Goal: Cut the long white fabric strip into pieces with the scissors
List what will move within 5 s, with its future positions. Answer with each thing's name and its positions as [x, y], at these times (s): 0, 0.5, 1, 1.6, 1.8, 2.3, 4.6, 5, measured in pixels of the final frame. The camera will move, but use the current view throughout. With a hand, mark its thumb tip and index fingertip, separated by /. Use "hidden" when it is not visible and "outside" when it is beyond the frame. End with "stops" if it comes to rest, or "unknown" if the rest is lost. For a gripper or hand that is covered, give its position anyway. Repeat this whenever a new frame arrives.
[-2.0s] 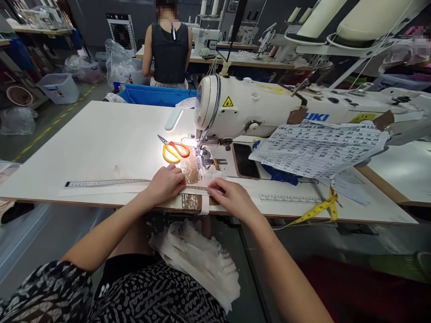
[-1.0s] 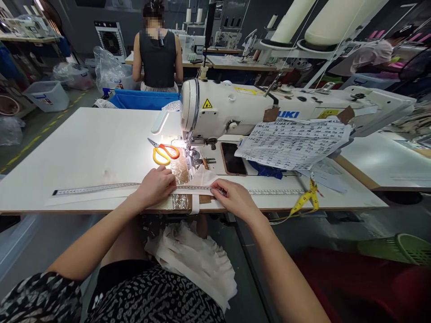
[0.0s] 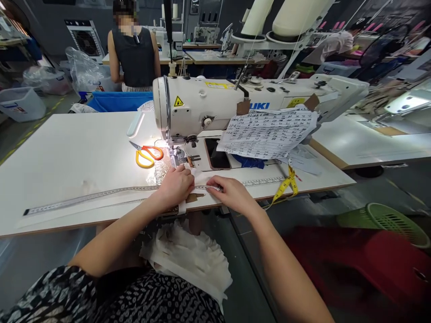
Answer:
long white fabric strip: [154, 193] [154, 194] [152, 193] [151, 192] [151, 193] [151, 193] [141, 249] [144, 271]
left hand: [193, 184]/[189, 186] [193, 183]/[189, 187] [193, 183]/[189, 186] [192, 184]/[188, 186] [192, 183]/[188, 187] [192, 184]/[188, 187] [131, 243]/[134, 240] [142, 247]/[142, 251]
right hand: [209, 188]/[209, 190] [236, 188]/[235, 190] [239, 188]/[237, 189] [239, 188]/[237, 190] [239, 188]/[237, 190] [239, 188]/[238, 190] [160, 258]/[147, 260] [147, 273]/[147, 281]

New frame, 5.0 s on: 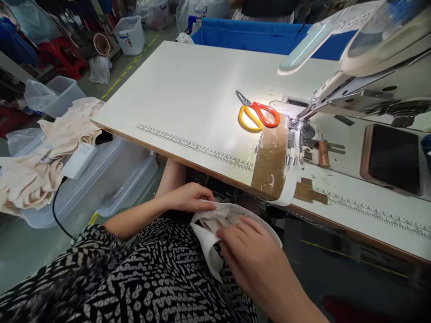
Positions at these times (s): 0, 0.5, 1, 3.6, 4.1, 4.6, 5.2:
long white fabric strip: [215, 229] [222, 227] [222, 226] hidden [187, 202] [202, 211] [190, 206]
left hand: [217, 208]/[211, 210] [229, 212]/[223, 213] [229, 209]/[226, 213] [209, 213]/[212, 204] [186, 196]/[187, 194] [182, 186]/[181, 186] [184, 167]/[185, 173]
right hand: [226, 237]/[220, 241] [232, 215]/[235, 223] [233, 211]/[235, 219] unknown

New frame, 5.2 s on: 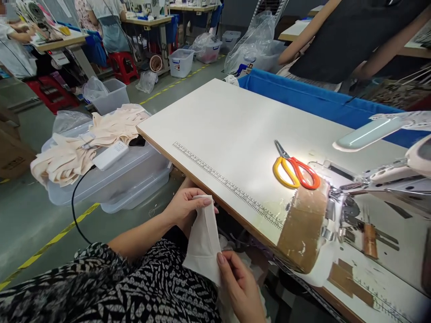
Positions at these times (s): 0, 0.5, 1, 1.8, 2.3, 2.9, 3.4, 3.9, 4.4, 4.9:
scissors with red and yellow handles: [294, 169] [289, 168] [286, 204] [278, 288] [269, 294] [267, 297] [261, 296] [320, 219] [298, 194] [298, 194]
long white fabric strip: [204, 240] [245, 236] [228, 217] [248, 252] [263, 272] [265, 275] [275, 279] [282, 289] [183, 242] [151, 261]
left hand: [212, 200]/[209, 204] [248, 239]/[246, 236] [234, 227]/[233, 229] [237, 250]/[234, 247] [236, 261]/[236, 258] [238, 265]/[234, 264] [240, 270]/[237, 268] [228, 254]/[226, 254] [200, 242]/[196, 235] [178, 245]/[184, 244]
right hand: [217, 255]/[212, 262] [299, 184]/[297, 188] unknown

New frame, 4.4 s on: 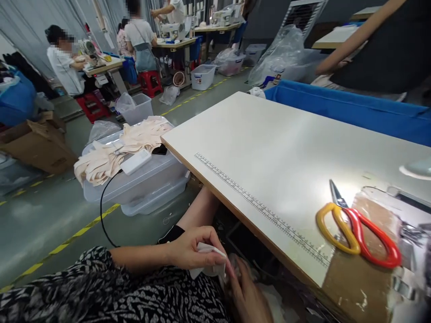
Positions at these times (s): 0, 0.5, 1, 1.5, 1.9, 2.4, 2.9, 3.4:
long white fabric strip: [210, 259] [188, 271] [211, 232] [202, 224] [200, 220] stops
long white fabric strip: hidden hidden hidden hidden [258, 321] outside [280, 319] outside
left hand: [224, 263]/[219, 255] [200, 262]/[204, 262] [199, 210]/[209, 207] [201, 232]/[208, 224] [253, 317]/[234, 320] outside outside/[284, 310] [251, 215]/[238, 214]
right hand: [230, 265]/[230, 254] [213, 245]/[213, 240] [240, 258]/[237, 237] outside outside outside/[365, 312] [339, 257]/[310, 238] unknown

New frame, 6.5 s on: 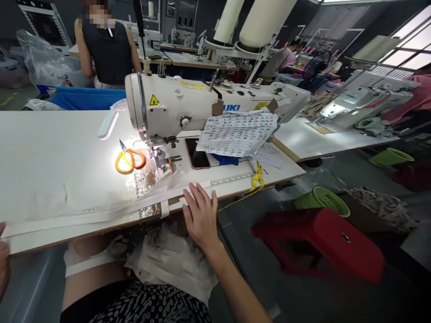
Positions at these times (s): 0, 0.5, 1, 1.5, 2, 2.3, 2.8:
long white fabric strip: [114, 211] [117, 211] [124, 202] [118, 202] [60, 201] [53, 201] [57, 216]
right hand: [187, 206]/[182, 191] [191, 200]/[189, 188] [195, 199]/[194, 188] [52, 247]/[41, 223] [45, 243]/[34, 223] [57, 236]/[36, 224] [65, 231]/[59, 220]

